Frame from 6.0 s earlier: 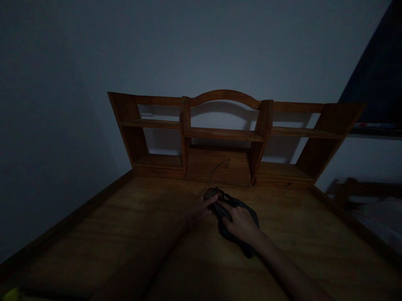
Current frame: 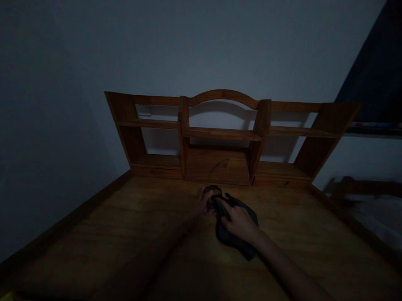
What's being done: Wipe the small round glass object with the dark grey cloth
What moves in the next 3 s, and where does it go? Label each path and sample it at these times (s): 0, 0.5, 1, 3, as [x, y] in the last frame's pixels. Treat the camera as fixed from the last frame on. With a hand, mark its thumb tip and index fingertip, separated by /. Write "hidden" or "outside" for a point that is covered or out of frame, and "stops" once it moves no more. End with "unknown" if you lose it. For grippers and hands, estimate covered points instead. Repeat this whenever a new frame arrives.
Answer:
right hand: [225, 217]/[217, 198] [224, 221]/[215, 207] [225, 218]/[216, 202] [224, 222]/[216, 209]

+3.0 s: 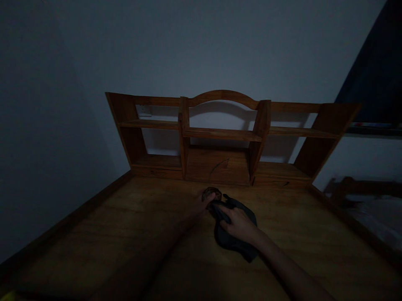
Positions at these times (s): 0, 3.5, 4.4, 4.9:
left hand: [213, 193]/[214, 191] [213, 192]/[218, 197] [217, 202]/[212, 187] [219, 206]/[215, 186]
right hand: [224, 222]/[216, 209] [224, 217]/[219, 199] stops

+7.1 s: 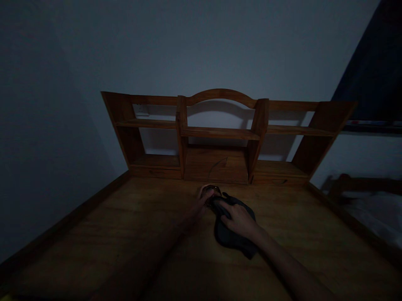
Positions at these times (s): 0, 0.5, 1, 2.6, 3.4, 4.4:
right hand: [224, 216]/[216, 203] [227, 212]/[219, 192] [227, 213]/[217, 193] [227, 212]/[219, 192] [226, 212]/[218, 197] [227, 210]/[218, 196]

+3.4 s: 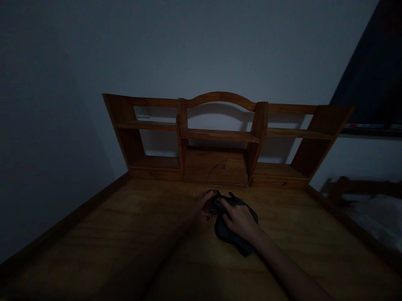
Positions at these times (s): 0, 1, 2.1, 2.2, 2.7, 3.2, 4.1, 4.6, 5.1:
left hand: [211, 192]/[218, 209] [211, 192]/[217, 205] [211, 192]/[216, 206] [211, 192]/[217, 206] [211, 192]/[217, 204] [211, 191]/[217, 206] [213, 194]/[219, 201] [215, 198]/[213, 190] [216, 200]/[214, 193]
right hand: [226, 215]/[218, 200] [227, 213]/[217, 199] [227, 212]/[218, 197] [227, 212]/[218, 197] [227, 212]/[217, 194] [226, 213]/[217, 196] [226, 214]/[217, 199] [225, 216]/[215, 202] [222, 217]/[218, 217]

